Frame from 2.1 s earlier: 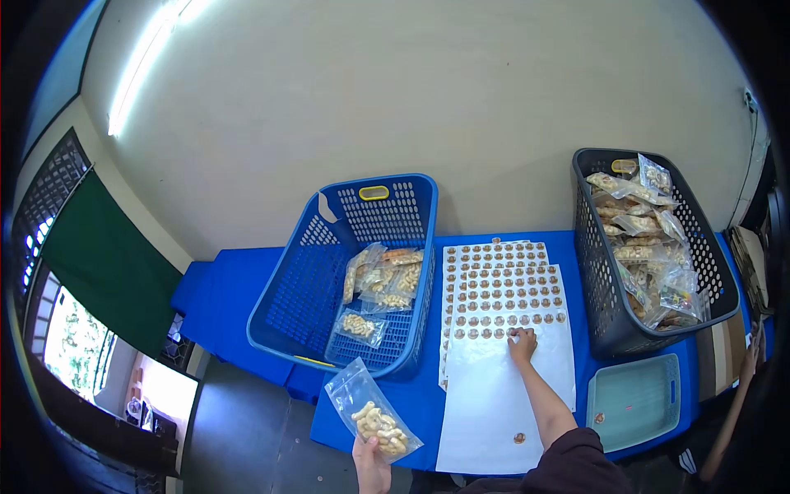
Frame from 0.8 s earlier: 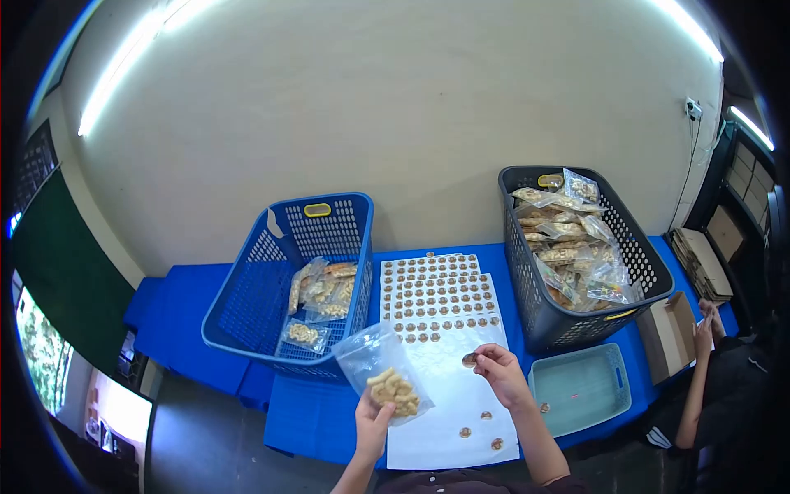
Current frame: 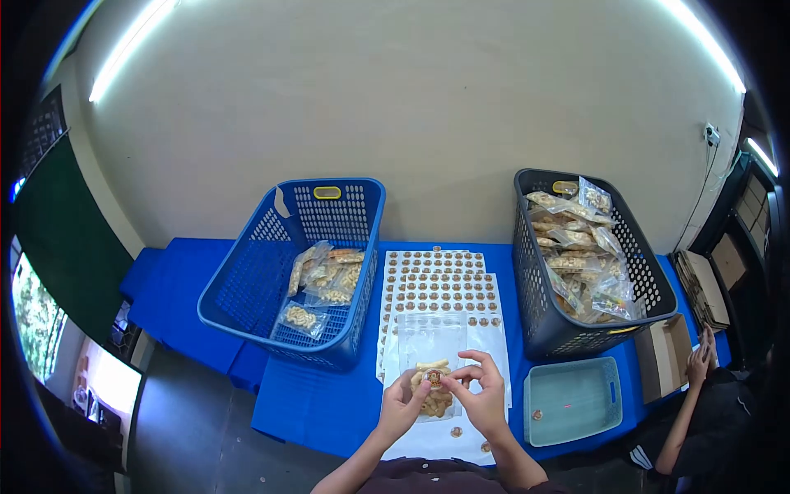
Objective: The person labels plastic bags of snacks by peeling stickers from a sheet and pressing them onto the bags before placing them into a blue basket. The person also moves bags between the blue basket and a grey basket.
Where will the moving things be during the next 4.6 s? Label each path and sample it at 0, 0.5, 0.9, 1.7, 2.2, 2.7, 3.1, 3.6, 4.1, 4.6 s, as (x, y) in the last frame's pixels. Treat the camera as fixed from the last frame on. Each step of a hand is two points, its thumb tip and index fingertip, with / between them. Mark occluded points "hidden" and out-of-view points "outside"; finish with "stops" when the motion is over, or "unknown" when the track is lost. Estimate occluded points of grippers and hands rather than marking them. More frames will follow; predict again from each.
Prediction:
clear zip bag of cashews: (431, 368) (435, 368) (445, 371) (446, 371) (447, 363) (449, 368) (444, 366) (450, 371) (456, 374) (449, 372)
round brown sticker: (433, 377) (436, 377) (447, 381) (448, 375) (447, 367) (451, 373) (446, 369) (450, 377) hidden hidden
left hand: (426, 383)/(430, 371) (431, 380)/(432, 371) (441, 388)/(442, 379) (443, 374)/(442, 376) (444, 373)/(442, 366) (451, 383)/(446, 371) (442, 377)/(440, 367) (443, 374)/(445, 372) (457, 383)/(447, 381) (448, 368)/(446, 373)
right hand: (446, 382)/(461, 359) (449, 379)/(472, 352) (451, 375)/(455, 369) (449, 380)/(452, 366) (452, 368)/(454, 359) (459, 366)/(456, 367) (450, 373)/(452, 362) (456, 378)/(456, 366) (466, 370)/(463, 372) (453, 378)/(457, 368)

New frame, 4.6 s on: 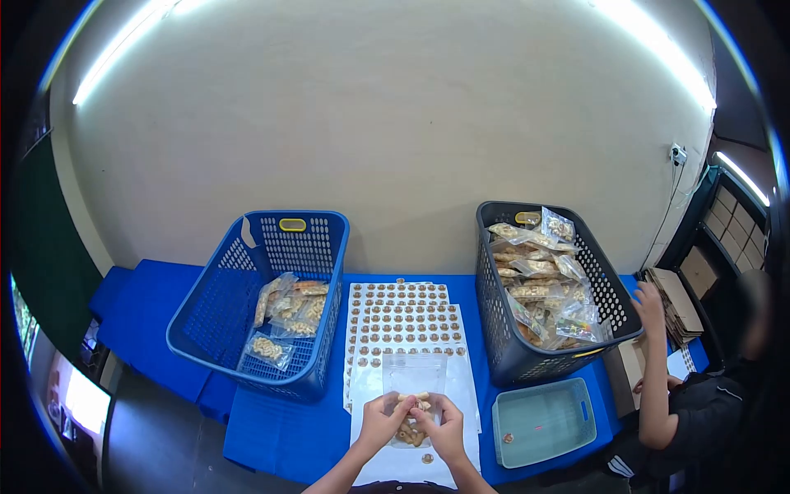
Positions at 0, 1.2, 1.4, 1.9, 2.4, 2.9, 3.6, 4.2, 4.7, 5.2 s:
clear zip bag of cashews: (413, 403) (420, 406) (420, 404) (410, 399) (394, 403) (387, 415) (419, 409) (386, 436) (289, 426) (391, 426)
round brown sticker: hidden hidden hidden (413, 406) (387, 410) hidden hidden hidden hidden (398, 431)
left hand: (412, 400)/(410, 404) (412, 408)/(411, 404) (417, 403)/(415, 404) (404, 396)/(405, 396) (377, 379)/(380, 380) (388, 395)/(385, 396) (427, 421)/(421, 407) (380, 416)/(380, 420) (245, 388)/(255, 395) (332, 400)/(374, 388)
right hand: (417, 408)/(421, 399) (423, 405)/(422, 400) (424, 401)/(423, 400) (409, 413)/(413, 403) (423, 418)/(436, 389) (408, 417)/(413, 415) (424, 412)/(425, 408) (395, 441)/(403, 442) (398, 458)/(395, 458) (420, 453)/(416, 450)

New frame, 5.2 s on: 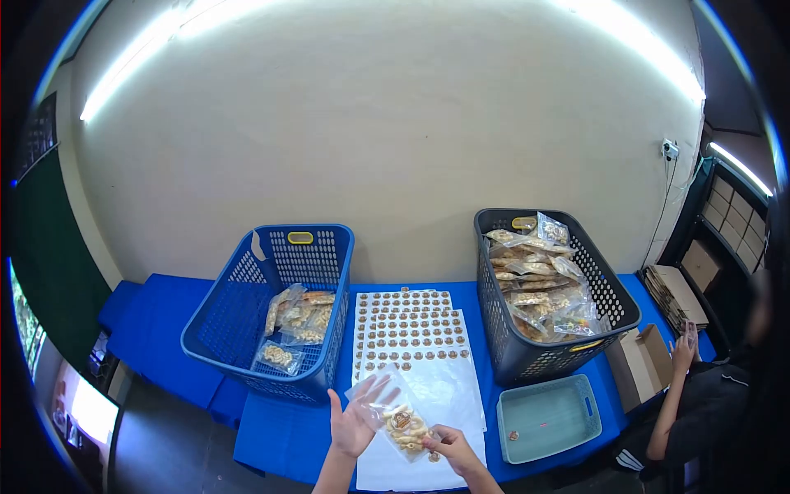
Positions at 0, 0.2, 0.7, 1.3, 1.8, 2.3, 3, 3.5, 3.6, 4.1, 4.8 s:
clear zip bag of cashews: (279, 357) (279, 357) (279, 357) (279, 357) (279, 357) (279, 357) (279, 357) (280, 362) (279, 357) (282, 288) (359, 360)
left hand: (339, 388)/(378, 378) (376, 402)/(383, 392) (349, 408)/(361, 399) (284, 396)/(290, 392) (226, 316)/(233, 315) (295, 362)/(305, 351) (293, 385)/(306, 372) (289, 345)/(291, 342) (286, 334)/(287, 331) (271, 274)/(274, 270) (321, 375)/(321, 356)
right hand: (423, 442)/(420, 441) (421, 450)/(419, 445) (440, 433)/(432, 435) (433, 388)/(432, 402) (383, 396)/(379, 396) (394, 471)/(395, 471) (339, 455)/(349, 453) (352, 463)/(365, 462) (351, 463)/(364, 461) (343, 442)/(352, 439) (361, 393)/(368, 373)

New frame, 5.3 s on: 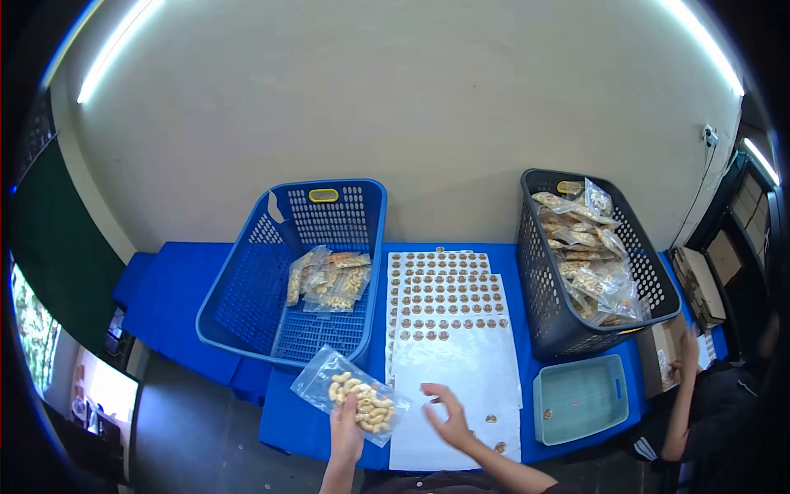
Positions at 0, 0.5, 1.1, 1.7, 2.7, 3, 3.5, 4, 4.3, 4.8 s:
clear zip bag of cashews: (352, 395) (295, 428) (311, 423) (371, 401) (482, 393) (489, 387) (478, 390) (489, 385) (506, 378) (530, 375)
round brown sticker: (443, 335) (443, 335) (444, 341) (455, 356) (489, 395) (490, 394) (478, 394) (491, 393) (500, 387) hidden
left hand: (352, 397)/(361, 386) (299, 435)/(296, 418) (313, 429)/(315, 416) (371, 413)/(376, 404) (470, 391)/(477, 390) (484, 399)/(484, 389) (476, 400)/(476, 388) (482, 398)/(481, 386) (493, 390)/(493, 380) (514, 397)/(512, 376)
right hand: (426, 408)/(424, 390) (442, 347)/(451, 330) (443, 353)/(443, 344) (463, 354)/(459, 352) (498, 396)/(503, 371) (501, 395)/(509, 369) (501, 389)/(513, 372) (502, 395)/(508, 389) (505, 385)/(515, 372) (534, 374)/(535, 381)

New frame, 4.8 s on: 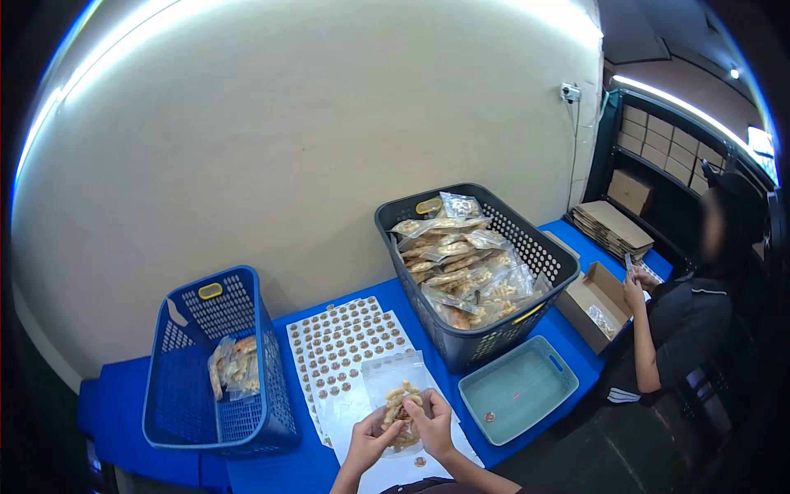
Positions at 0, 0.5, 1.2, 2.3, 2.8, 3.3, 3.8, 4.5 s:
clear zip bag of cashews: (399, 404) (403, 407) (360, 404) (363, 396) (387, 401) (381, 406) (377, 408) (358, 422)
round brown sticker: hidden hidden hidden hidden (390, 409) (385, 411) (380, 414) (354, 433)
left hand: (401, 425)/(396, 407) (407, 425)/(399, 414) (352, 405)/(352, 407) (357, 401)/(356, 401) (388, 419)/(380, 406) (380, 414)/(379, 410) (376, 418)/(374, 414) (335, 409)/(339, 408)
right hand: (406, 401)/(412, 406) (406, 406)/(403, 403) (363, 419)/(364, 404) (368, 409)/(370, 395) (394, 411)/(395, 401) (386, 408)/(386, 407) (385, 410)/(378, 402) (368, 438)/(370, 411)

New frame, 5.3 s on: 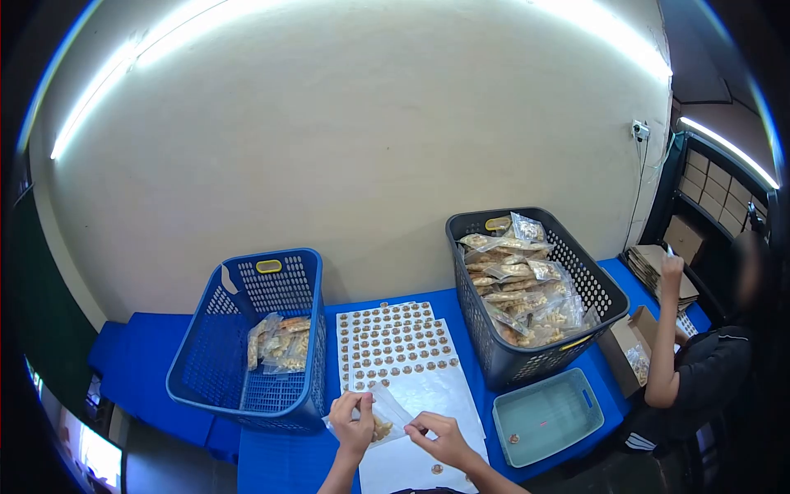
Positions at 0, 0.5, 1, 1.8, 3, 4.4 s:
clear zip bag of cashews: (370, 417) (417, 430) (366, 430) (306, 427) (369, 407) hidden
left hand: (370, 395)/(371, 401) (408, 410)/(411, 404) (355, 405)/(361, 413) (271, 398)/(286, 407) (369, 407)/(374, 398) (340, 433)/(345, 423)
right hand: (409, 430)/(413, 430) (412, 413)/(424, 393) (381, 431)/(388, 430) (404, 439)/(414, 439) (401, 446)/(399, 449) (451, 426)/(448, 429)

